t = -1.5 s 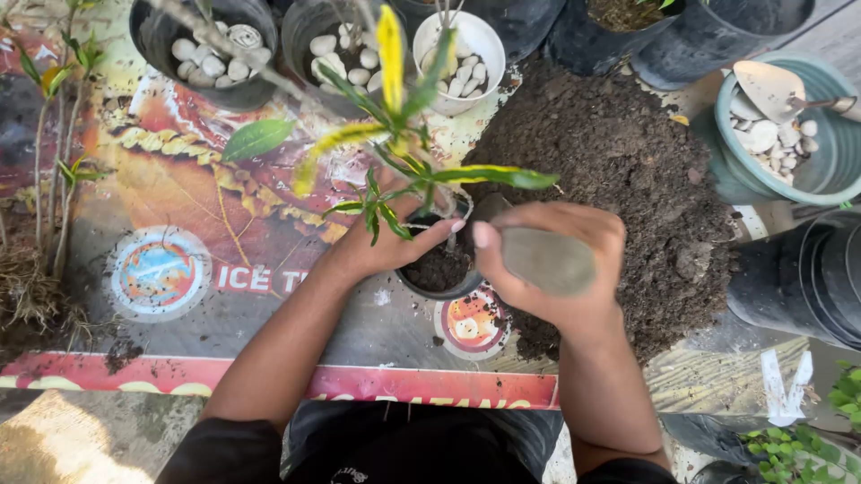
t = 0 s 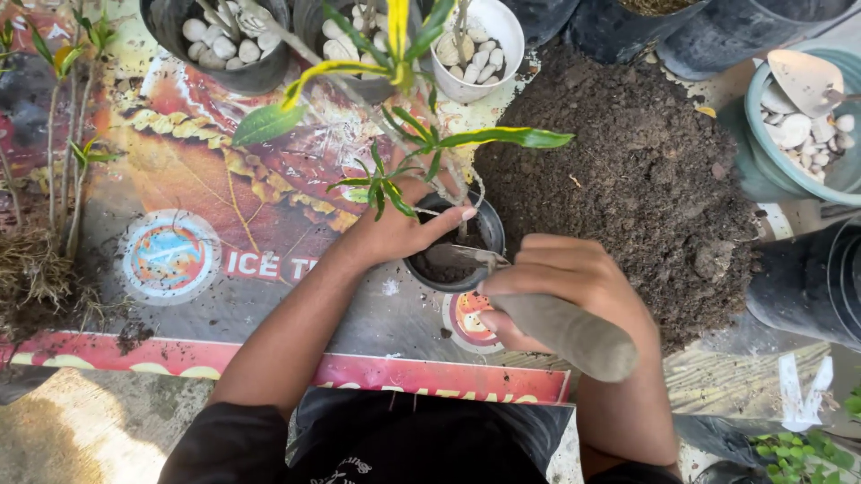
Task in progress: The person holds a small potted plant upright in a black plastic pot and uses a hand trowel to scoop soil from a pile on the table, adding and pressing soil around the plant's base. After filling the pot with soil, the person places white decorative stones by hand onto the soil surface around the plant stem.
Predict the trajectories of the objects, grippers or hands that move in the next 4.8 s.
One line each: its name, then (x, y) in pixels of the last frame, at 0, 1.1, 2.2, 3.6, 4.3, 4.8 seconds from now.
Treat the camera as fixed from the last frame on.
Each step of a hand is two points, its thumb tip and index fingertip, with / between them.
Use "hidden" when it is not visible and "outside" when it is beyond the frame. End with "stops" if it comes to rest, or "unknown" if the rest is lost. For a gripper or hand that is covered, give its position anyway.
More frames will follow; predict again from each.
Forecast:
hand trowel with grey wooden handle: (518, 302) (543, 312) (547, 313) (521, 310) (543, 333) (495, 355)
small plant with long green and yellow leaves: (417, 124) (405, 117) (399, 115) (406, 115) (399, 111) (398, 112)
right hand: (485, 319)/(490, 293) (514, 316)/(517, 301) (529, 316)/(527, 301) (493, 314)/(502, 298) (519, 335)/(521, 314) (466, 371)/(471, 342)

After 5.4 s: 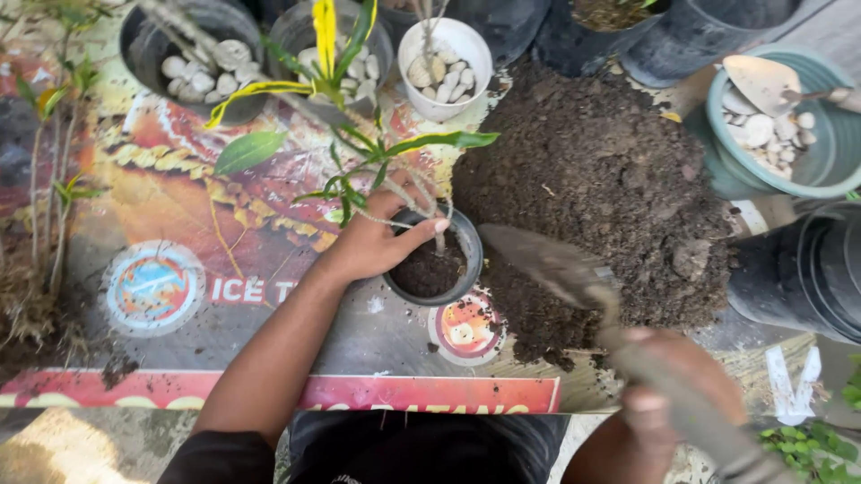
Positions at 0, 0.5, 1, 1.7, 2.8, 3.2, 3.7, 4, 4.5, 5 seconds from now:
hand trowel with grey wooden handle: (619, 343) (609, 336) (630, 291) (642, 290) (550, 265) (556, 290) (539, 285) (530, 247) (540, 290) (532, 270)
small plant with long green and yellow leaves: (366, 137) (361, 135) (363, 134) (366, 137) (381, 144) (388, 144) (387, 145) (388, 141) stops
right hand: (650, 403)/(638, 394) (669, 310)/(635, 322) (687, 277)/(650, 286) (710, 287)/(686, 289) (569, 258)/(569, 247) (541, 307)/(559, 278) (522, 274)/(540, 257) (516, 240)/(523, 224) (543, 292)/(538, 270) (499, 285)/(508, 260)

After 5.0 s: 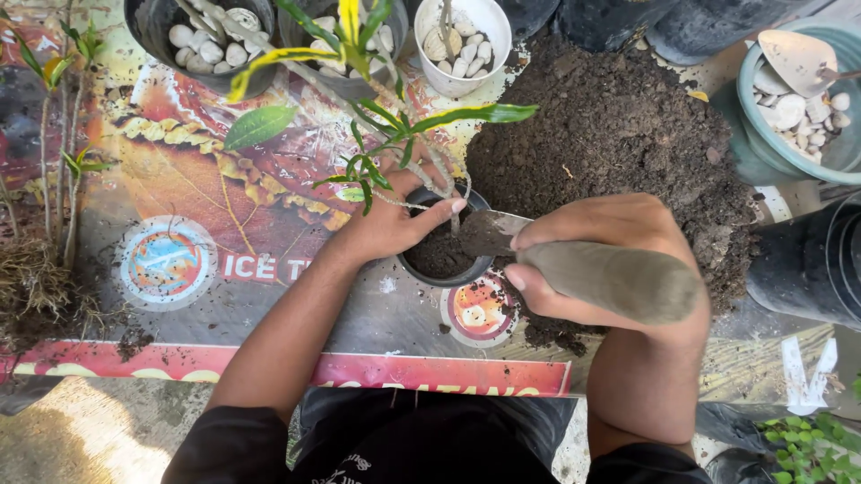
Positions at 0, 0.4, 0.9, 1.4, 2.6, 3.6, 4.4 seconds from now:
hand trowel with grey wooden handle: (549, 261) (571, 250) (578, 234) (546, 234) (614, 322) (678, 288) (568, 253)
small plant with long green and yellow leaves: (390, 118) (393, 120) (385, 123) (386, 119) (367, 115) (375, 113) (392, 119)
right hand: (514, 275)/(524, 249) (541, 243)/(549, 231) (545, 205)/(555, 212) (508, 213)/(527, 223) (670, 299)/(638, 311) (779, 292)/(720, 290) (573, 256)/(580, 237)

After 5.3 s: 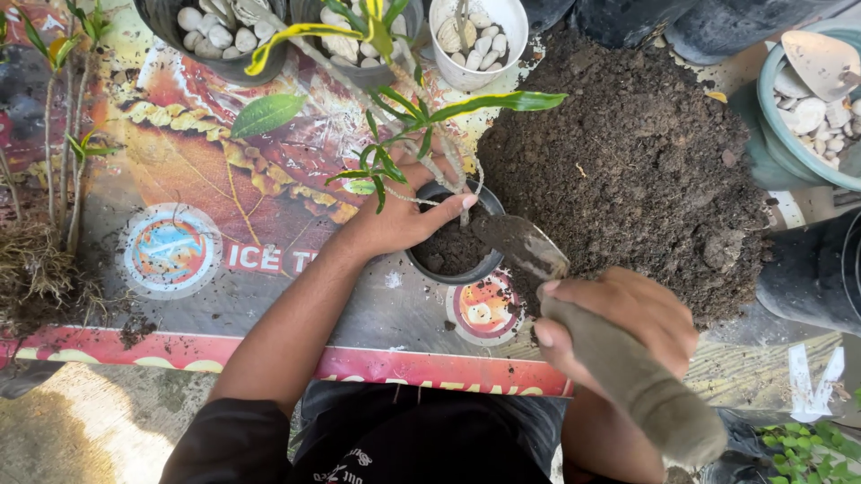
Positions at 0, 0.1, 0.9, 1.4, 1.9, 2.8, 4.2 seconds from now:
hand trowel with grey wooden handle: (565, 312) (562, 309) (672, 278) (651, 235) (674, 217) (667, 219) (527, 297)
small plant with long green and yellow leaves: (410, 109) (410, 107) (400, 104) (391, 103) (387, 103) (380, 104) (395, 113)
right hand: (539, 302)/(566, 275) (531, 309)/(558, 279) (762, 274)/(711, 271) (718, 216)/(670, 228) (775, 208)/(703, 204) (741, 211)/(688, 212) (511, 290)/(526, 276)

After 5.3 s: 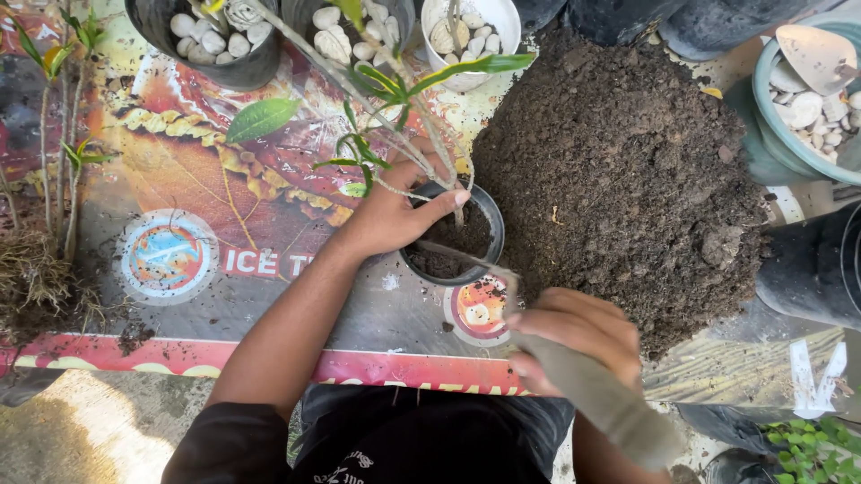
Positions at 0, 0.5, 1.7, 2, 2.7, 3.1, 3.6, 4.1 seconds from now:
hand trowel with grey wooden handle: (531, 336) (521, 326) (528, 343) (526, 343) (548, 299) (583, 286) (602, 303) (570, 301)
small plant with long green and yellow leaves: (390, 113) (386, 104) (411, 91) (412, 91) (421, 91) (420, 92) (428, 101) (449, 86)
right hand: (495, 351)/(504, 313) (495, 353)/(505, 325) (523, 345)/(515, 332) (517, 343)/(517, 329) (542, 309)/(534, 297) (550, 303)/(549, 297) (572, 306)/(568, 299) (559, 300)/(554, 287)

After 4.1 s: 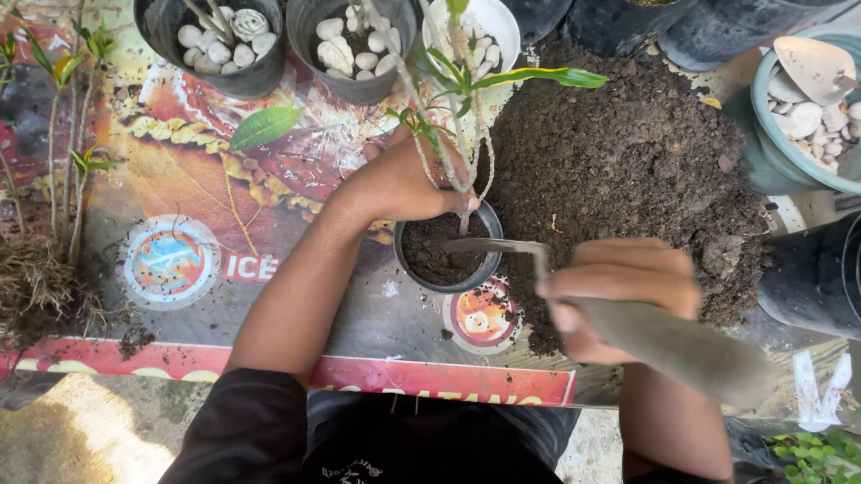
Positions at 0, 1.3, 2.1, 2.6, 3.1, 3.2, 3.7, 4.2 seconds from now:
hand trowel with grey wooden handle: (572, 302) (523, 308) (509, 326) (446, 338) (432, 334) (437, 333) (570, 337) (557, 285)
small plant with long green and yellow leaves: (451, 100) (430, 78) (428, 71) (424, 74) (424, 79) (413, 78) (404, 85) (387, 87)
right hand: (561, 302)/(556, 289) (498, 303)/(505, 299) (472, 304)/(479, 300) (413, 353)/(433, 342) (396, 347)/(416, 335) (395, 350)/(417, 340) (574, 353)/(561, 342) (535, 260)/(535, 263)

